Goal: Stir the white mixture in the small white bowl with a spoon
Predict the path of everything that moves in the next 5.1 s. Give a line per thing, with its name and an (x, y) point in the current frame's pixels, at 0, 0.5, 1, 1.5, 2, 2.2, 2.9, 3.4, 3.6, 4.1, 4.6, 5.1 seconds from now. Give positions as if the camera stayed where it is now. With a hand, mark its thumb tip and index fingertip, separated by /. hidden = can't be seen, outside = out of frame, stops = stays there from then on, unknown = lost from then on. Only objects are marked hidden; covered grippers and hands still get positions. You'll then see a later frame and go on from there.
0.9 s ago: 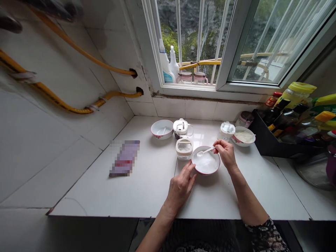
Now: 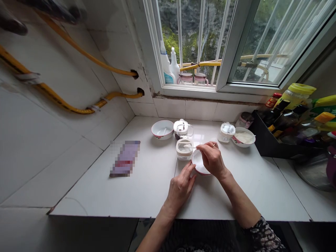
small white plastic spoon: (192, 148) (209, 155) (207, 157) (207, 154) (198, 144) (191, 149) (207, 154) (205, 156) (206, 153) (206, 152) (192, 147) (208, 151)
right hand: (201, 150)/(195, 150) (217, 149)/(213, 152) (216, 149)/(212, 152) (217, 148)/(214, 149) (208, 143)/(206, 143) (201, 150)/(195, 152) (214, 150)/(209, 153) (212, 150)/(209, 152) (216, 148)/(213, 149) (216, 147)/(213, 148) (201, 148)/(195, 147) (216, 147)/(212, 148)

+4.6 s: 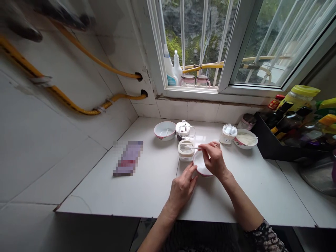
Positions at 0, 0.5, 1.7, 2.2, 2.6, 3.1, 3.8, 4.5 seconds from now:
small white plastic spoon: (193, 148) (209, 152) (208, 155) (207, 152) (194, 146) (207, 156) stops
right hand: (202, 149)/(197, 148) (217, 148)/(213, 150) (217, 150)/(213, 151) (217, 148)/(214, 149) (202, 147)/(198, 147) (215, 150)/(211, 152) stops

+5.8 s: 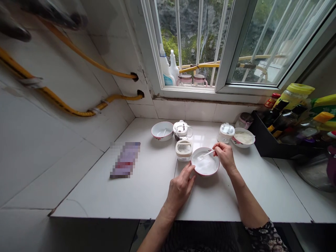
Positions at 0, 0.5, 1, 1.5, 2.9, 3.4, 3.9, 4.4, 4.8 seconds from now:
small white plastic spoon: (207, 154) (207, 151) (190, 148) (210, 157) (191, 145) (212, 156) (209, 160) (210, 153) (193, 144)
right hand: (216, 149)/(213, 150) (217, 146)/(214, 147) (199, 148)/(194, 150) (218, 149)/(215, 153) (200, 147)/(196, 146) (220, 149)/(217, 152) (215, 151)/(213, 154) (218, 147)/(216, 147) (202, 147)/(198, 146)

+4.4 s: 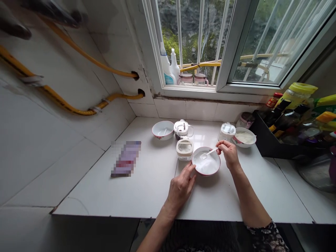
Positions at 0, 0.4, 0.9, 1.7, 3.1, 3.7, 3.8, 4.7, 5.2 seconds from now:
small white plastic spoon: (211, 153) (194, 144) (212, 156) (210, 156) (210, 159) (210, 155) (210, 155) (191, 148) (207, 157)
right hand: (219, 146)/(217, 147) (203, 146)/(198, 145) (220, 148)/(217, 151) (219, 148)/(216, 150) (215, 152)/(213, 155) (219, 148)/(216, 150) (219, 147)/(216, 149) (200, 151)/(195, 152) (214, 150)/(212, 153)

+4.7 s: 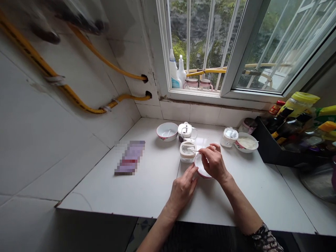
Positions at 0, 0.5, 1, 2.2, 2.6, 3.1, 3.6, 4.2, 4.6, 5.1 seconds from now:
small white plastic spoon: (194, 150) (210, 160) (208, 160) (206, 150) (207, 162) (210, 159) (210, 154) (194, 150) (211, 158) (209, 161)
right hand: (203, 153)/(198, 155) (217, 154)/(214, 157) (217, 154)/(214, 155) (216, 148)/(212, 148) (213, 154)/(210, 158) (218, 152)/(215, 154) (219, 150)/(217, 150) (204, 152)/(198, 153) (218, 152)/(215, 154) (217, 154)/(214, 156)

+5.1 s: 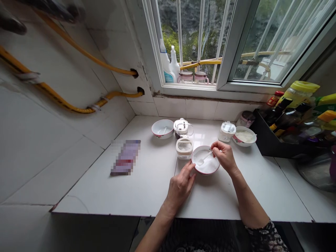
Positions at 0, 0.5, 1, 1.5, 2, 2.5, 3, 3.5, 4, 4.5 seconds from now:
small white plastic spoon: (206, 157) (207, 150) (190, 147) (208, 153) (205, 155) (206, 154) (206, 150) (190, 146) (211, 155) (205, 159)
right hand: (214, 149)/(211, 151) (217, 145)/(214, 145) (200, 150)/(194, 151) (216, 148)/(212, 150) (213, 149)/(210, 151) (215, 148)/(212, 150) (216, 145)/(214, 145) (200, 147)/(195, 147) (219, 147)/(216, 149) (212, 151)/(210, 154)

